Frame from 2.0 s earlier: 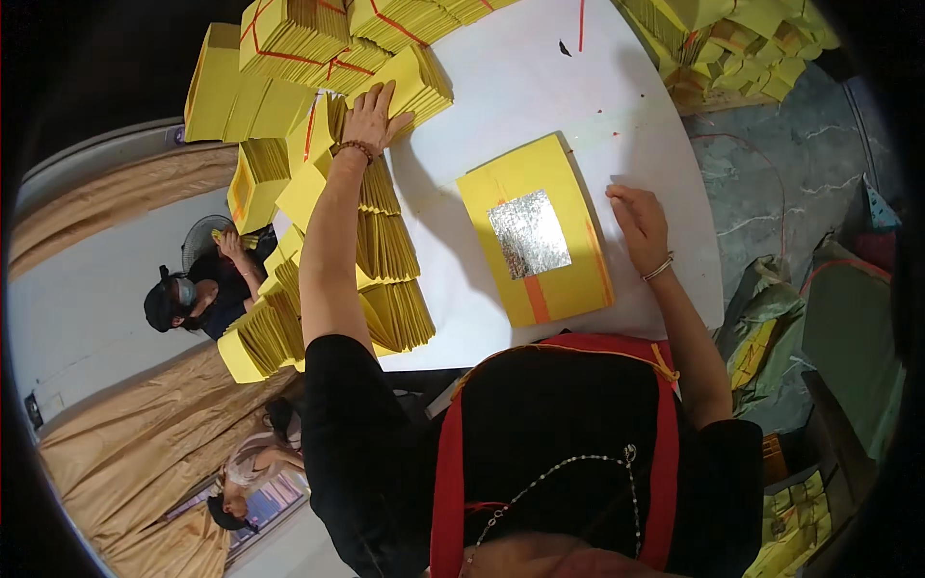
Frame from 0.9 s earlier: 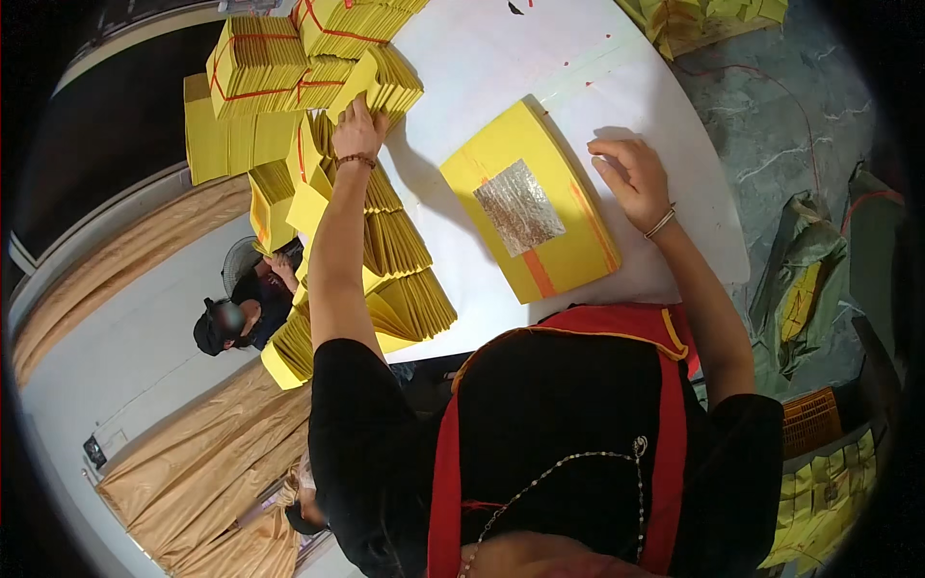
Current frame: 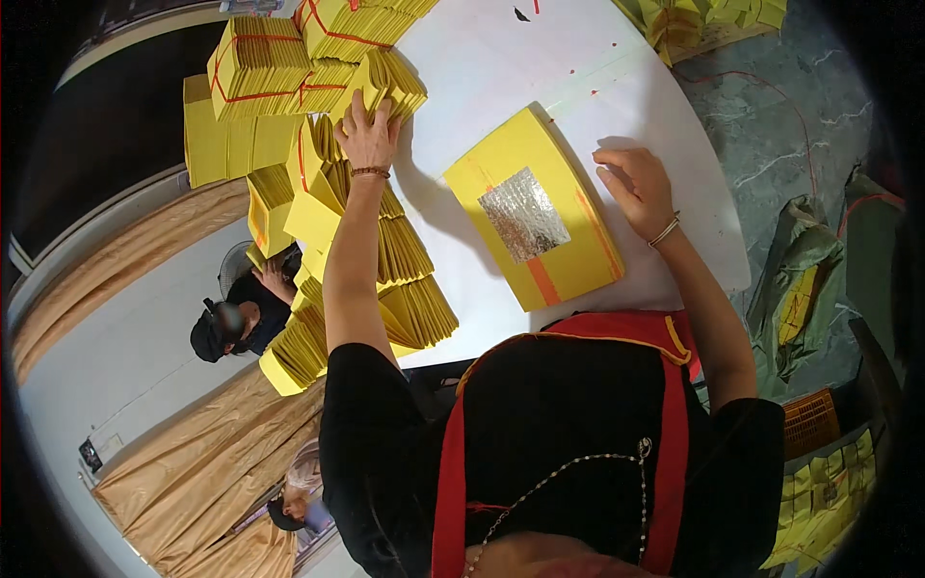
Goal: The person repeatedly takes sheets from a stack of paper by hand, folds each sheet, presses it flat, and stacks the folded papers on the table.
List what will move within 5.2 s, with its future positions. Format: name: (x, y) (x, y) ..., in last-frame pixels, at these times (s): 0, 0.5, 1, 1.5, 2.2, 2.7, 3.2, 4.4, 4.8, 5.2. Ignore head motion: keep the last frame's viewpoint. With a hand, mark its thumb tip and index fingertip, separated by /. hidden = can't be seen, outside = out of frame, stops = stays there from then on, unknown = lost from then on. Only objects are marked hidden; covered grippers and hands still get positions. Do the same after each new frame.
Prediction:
left hand: (396, 118)/(387, 100) (393, 120)/(384, 100) (398, 118)/(397, 89) (404, 141)/(394, 108) (565, 299)/(554, 265) (554, 283)/(547, 259) (533, 255)/(539, 254) (545, 278)/(549, 252) (558, 290)/(553, 256) (536, 268)/(537, 248)
right hand: (605, 173)/(601, 159) (607, 173)/(600, 158) (606, 173)/(600, 160) (600, 171)/(597, 154) (582, 218)/(572, 208) (584, 209)/(571, 201) (595, 184)/(573, 196) (589, 217)/(578, 208) (588, 213)/(570, 198) (588, 193)/(578, 180)

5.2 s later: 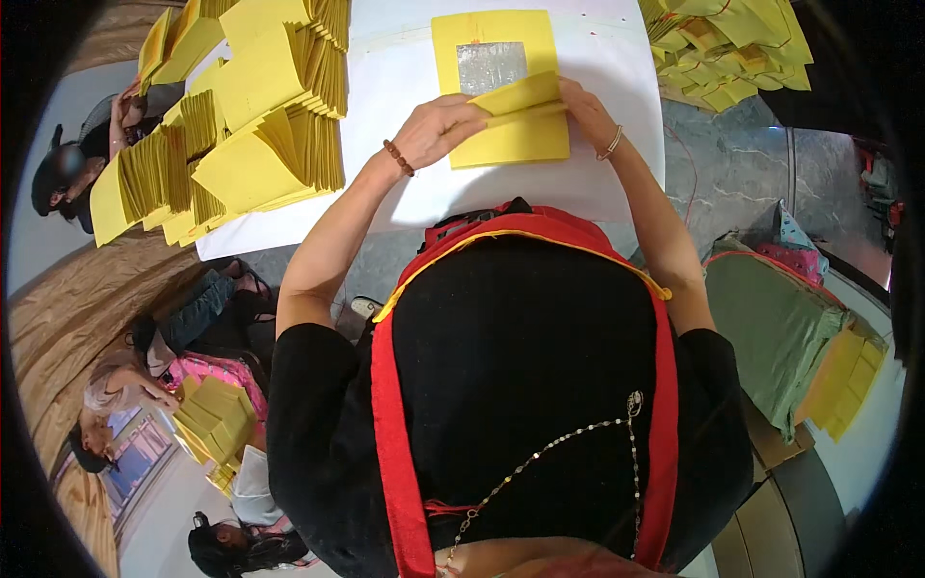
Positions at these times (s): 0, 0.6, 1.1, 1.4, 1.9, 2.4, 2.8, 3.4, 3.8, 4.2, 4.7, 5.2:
yellow paper sheets with silver foil square: (497, 84) (495, 82) (497, 85) (498, 81) (498, 85) (496, 89) (492, 105) (493, 88) (493, 92) (495, 90) (493, 88) (486, 84)
left hand: (480, 131)/(487, 116) (485, 164)/(503, 131) (481, 139)/(485, 127) (471, 111)/(472, 102) (461, 122)/(455, 79) (456, 128)/(464, 103) (456, 149)/(462, 133) (446, 100)/(446, 104) (444, 99)/(437, 94) (446, 98)/(429, 81) (526, 131)/(526, 84) (501, 122)/(511, 90)
right hand: (554, 92)/(540, 86) (542, 113)/(533, 95) (546, 103)/(534, 88) (546, 106)/(535, 86) (542, 114)/(535, 89) (545, 122)/(531, 102) (548, 143)/(537, 131) (535, 92)/(545, 84) (534, 89)/(547, 92) (534, 85)/(549, 89) (535, 85)/(549, 84) (491, 105)/(498, 62)

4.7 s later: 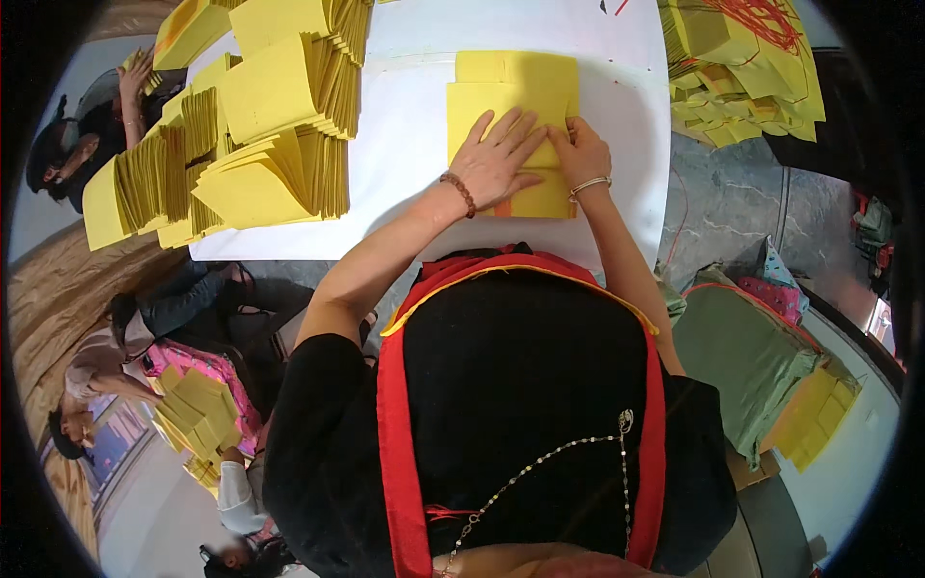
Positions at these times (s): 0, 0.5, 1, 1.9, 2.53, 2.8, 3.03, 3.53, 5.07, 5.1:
yellow paper sheets with silver foil square: (506, 124) (499, 120) (505, 127) (511, 107) outside outside outside outside hidden hidden
left hand: (534, 176)/(541, 129) (511, 165)/(525, 131) (469, 134)/(436, 101) (449, 117)/(428, 87) outside outside outside outside (500, 206)/(510, 183) (501, 204)/(509, 184)
right hand: (549, 129)/(561, 126) (504, 147)/(516, 102) (486, 164)/(492, 117) (561, 108)/(590, 77) outside outside outside outside (569, 159)/(565, 143) (569, 159)/(565, 144)

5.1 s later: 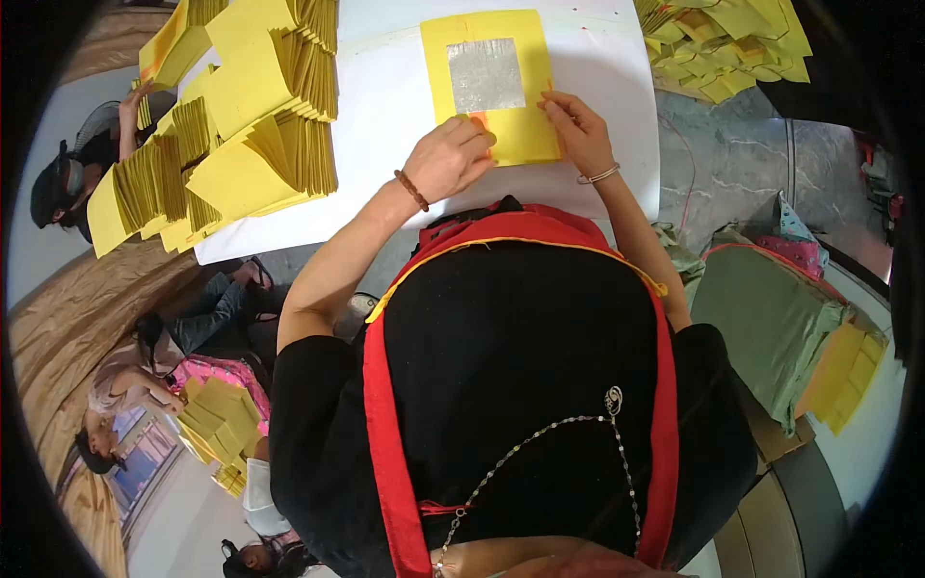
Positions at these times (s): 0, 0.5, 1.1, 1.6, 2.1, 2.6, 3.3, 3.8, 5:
left hand: (486, 160)/(491, 138) (475, 120)/(475, 124) (473, 145)/(504, 137) (489, 165)/(501, 130) (473, 118)/(473, 122) (481, 137)/(479, 98) (446, 146)/(465, 121) (462, 158)/(481, 135) (412, 65)/(401, 51)
right hand: (550, 108)/(545, 95) (536, 117)/(539, 107) (540, 121)/(543, 100) (547, 118)/(541, 102) (544, 117)/(544, 93) (533, 120)/(534, 100) (537, 117)/(531, 88) (561, 109)/(557, 85) (570, 118)/(573, 69)

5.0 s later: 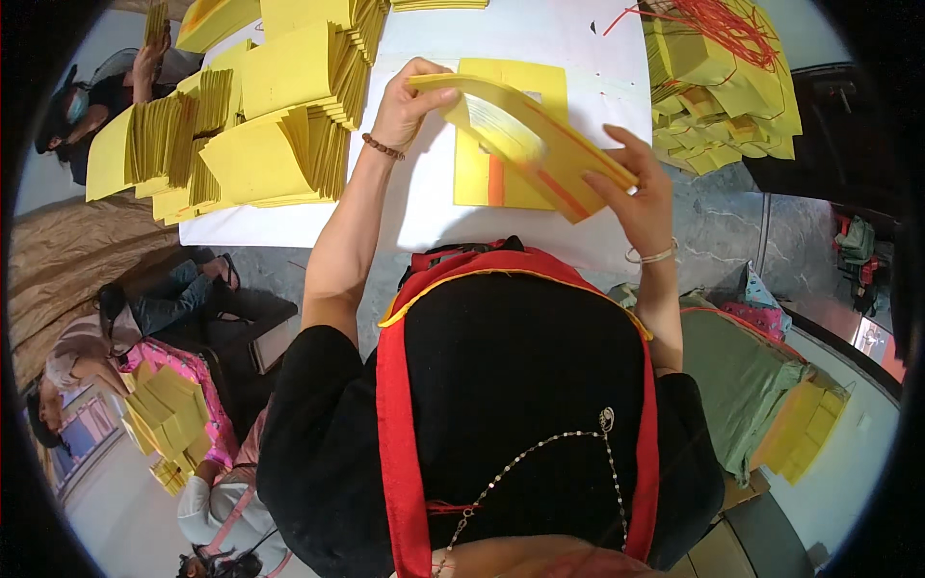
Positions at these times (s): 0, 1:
yellow paper sheets with silver foil square: (520, 134) (517, 110)
left hand: (457, 94)/(449, 78) (463, 106)/(464, 95)
right hand: (588, 174)/(600, 132) (577, 131)/(575, 118)

